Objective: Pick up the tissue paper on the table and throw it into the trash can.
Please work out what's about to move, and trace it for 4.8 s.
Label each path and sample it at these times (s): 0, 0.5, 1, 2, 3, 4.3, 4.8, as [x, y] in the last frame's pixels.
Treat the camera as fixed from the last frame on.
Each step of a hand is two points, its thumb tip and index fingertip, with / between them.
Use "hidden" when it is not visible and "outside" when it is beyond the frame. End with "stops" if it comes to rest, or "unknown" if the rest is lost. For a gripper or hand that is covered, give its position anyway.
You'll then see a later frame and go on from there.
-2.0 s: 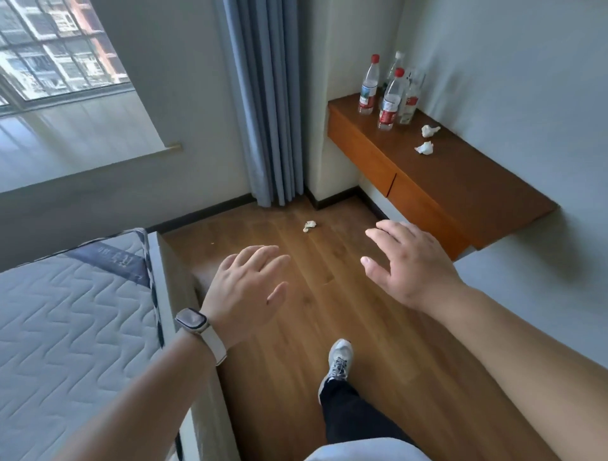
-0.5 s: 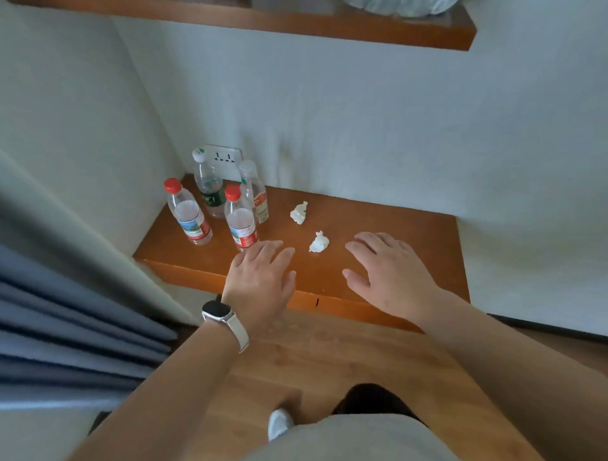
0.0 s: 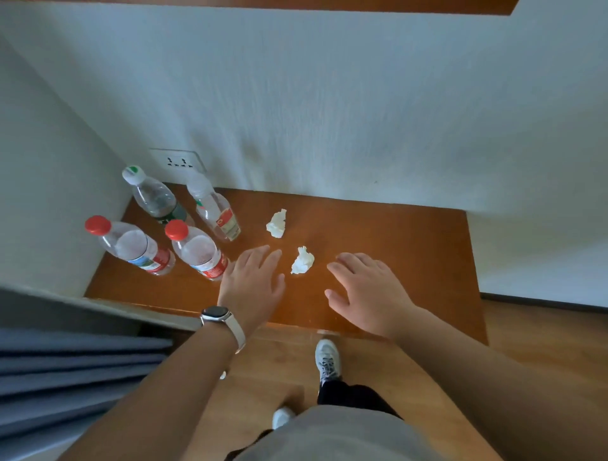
crumpled white tissue: [276, 224] [276, 224] [279, 238] [340, 268] outside outside outside
crumpled white tissue: [302, 260] [302, 260] [304, 268] [377, 298] outside outside outside
left hand: [281, 273]/[277, 251] [278, 238]/[273, 223] [277, 245]/[276, 235] [333, 273]/[337, 263] outside outside outside
right hand: [327, 289]/[329, 265] [312, 269]/[310, 249] [312, 270]/[306, 261] [378, 306]/[378, 293] outside outside outside

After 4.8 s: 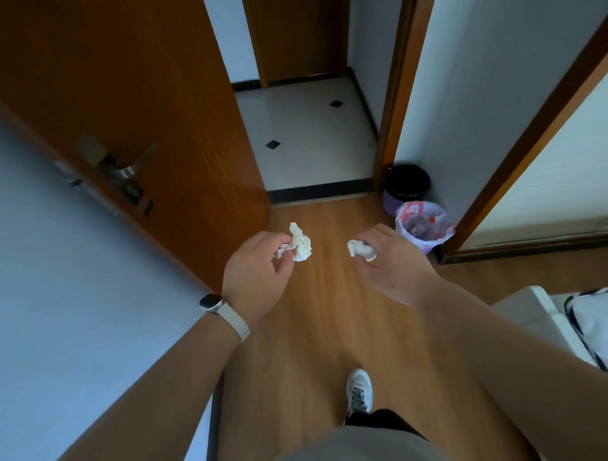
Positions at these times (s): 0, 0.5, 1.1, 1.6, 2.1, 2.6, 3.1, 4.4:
crumpled white tissue: [298, 244] [346, 177] [321, 115] [324, 94] [375, 72] [413, 67] [423, 87] [405, 162]
crumpled white tissue: [361, 249] [399, 196] [374, 138] [368, 122] [406, 108] [436, 105] [432, 119] [407, 192]
left hand: [288, 252]/[289, 242] [339, 180]/[337, 175] [313, 115]/[314, 113] [317, 92]/[318, 91] [369, 67]/[371, 68] [407, 63]/[411, 60] [420, 81]/[422, 80] [394, 170]/[397, 171]
right hand: [359, 257]/[356, 248] [399, 192]/[398, 180] [366, 125]/[364, 119] [358, 109]/[358, 103] [404, 92]/[405, 89] [435, 87]/[437, 83] [434, 99]/[439, 99] [407, 183]/[413, 185]

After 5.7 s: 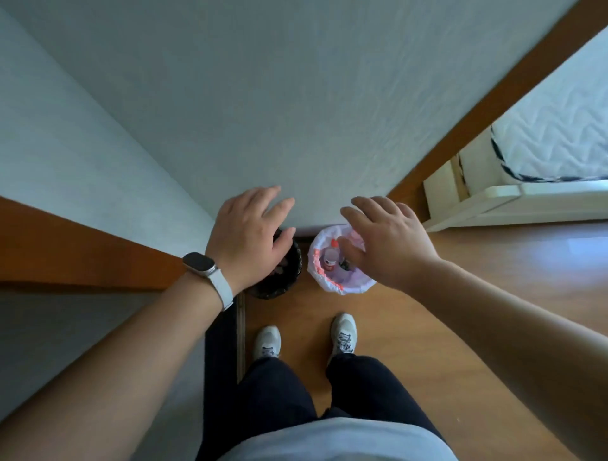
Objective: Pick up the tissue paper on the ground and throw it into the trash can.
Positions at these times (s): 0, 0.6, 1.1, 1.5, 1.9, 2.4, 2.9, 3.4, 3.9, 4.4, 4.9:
left hand: [287, 227]/[284, 201] [370, 211]/[388, 171] outside outside outside outside outside outside outside outside outside
right hand: [343, 241]/[347, 214] [489, 258]/[519, 213] outside outside outside outside outside outside outside outside outside

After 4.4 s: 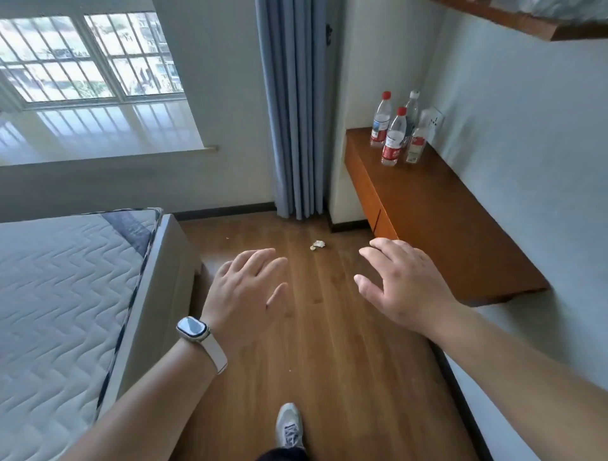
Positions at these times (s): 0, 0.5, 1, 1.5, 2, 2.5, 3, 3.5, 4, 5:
small white tissue wad: [313, 248] [313, 248] [313, 248] [313, 248] [313, 248] [313, 248] [314, 249] [305, 236] [300, 186] [305, 105]
larger crumpled white tissue: [319, 243] [319, 243] [319, 243] [319, 243] [319, 243] [319, 243] [318, 246] [315, 239] [310, 193] [323, 114]
left hand: [280, 288]/[280, 265] [257, 198]/[259, 185] [279, 156]/[279, 151] [293, 148]/[294, 141] [297, 189]/[300, 185] [304, 236]/[305, 232] [312, 252]/[315, 249] [303, 236]/[304, 235] [298, 186]/[297, 185] [303, 104]/[305, 103]
right hand: [361, 276]/[365, 256] [309, 191]/[320, 184] [313, 155]/[319, 156] [320, 151]/[324, 153] [313, 188]/[317, 189] [316, 234]/[318, 231] [320, 249]/[320, 245] [317, 238]/[317, 237] [312, 193]/[311, 191] [323, 114]/[327, 110]

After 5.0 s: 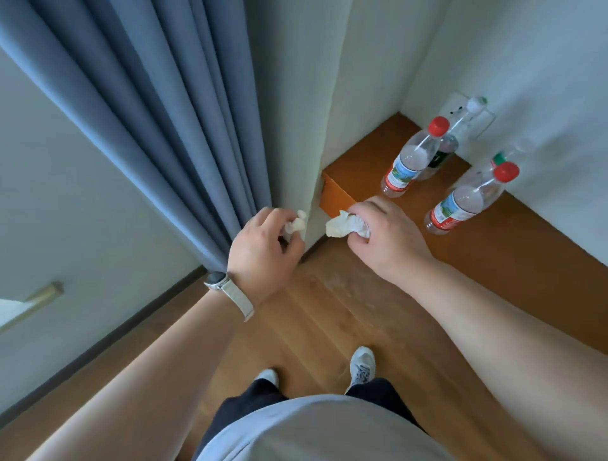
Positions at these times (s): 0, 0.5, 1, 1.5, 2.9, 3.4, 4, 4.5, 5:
small white tissue wad: [295, 225] [332, 230] outside hidden hidden hidden hidden hidden hidden
larger crumpled white tissue: [346, 225] [399, 264] outside hidden hidden hidden hidden hidden hidden
left hand: [295, 230]/[293, 219] [328, 240]/[332, 225] outside unknown
right hand: [354, 234]/[350, 214] [404, 277]/[410, 250] outside unknown

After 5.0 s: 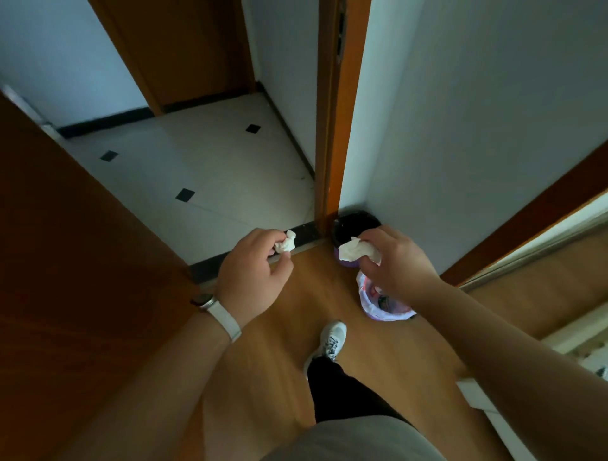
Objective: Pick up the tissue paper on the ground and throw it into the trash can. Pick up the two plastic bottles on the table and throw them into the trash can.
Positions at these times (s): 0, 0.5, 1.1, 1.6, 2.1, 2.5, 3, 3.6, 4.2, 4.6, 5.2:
small white tissue wad: [286, 242] [335, 136] [371, 129] [358, 151] [354, 210] [355, 225] [362, 213] hidden hidden hidden hidden
larger crumpled white tissue: [358, 250] [383, 161] [407, 161] [383, 171] [370, 222] [369, 232] [359, 215] hidden hidden hidden hidden
left hand: [287, 256]/[285, 242] [332, 145]/[333, 138] [367, 133]/[371, 128] [355, 152]/[359, 150] [352, 211]/[355, 210] [353, 225]/[356, 223] [349, 211]/[354, 208] [357, 159]/[367, 156] [402, 128]/[418, 125] [506, 186]/[536, 181] outside
right hand: [366, 256]/[358, 240] [387, 164]/[388, 154] [409, 166]/[412, 160] [386, 175]/[391, 173] [371, 225]/[376, 223] [368, 234]/[375, 232] [366, 223]/[372, 224] [372, 164]/[384, 170] [418, 142]/[441, 147] [531, 216]/[577, 224] outside

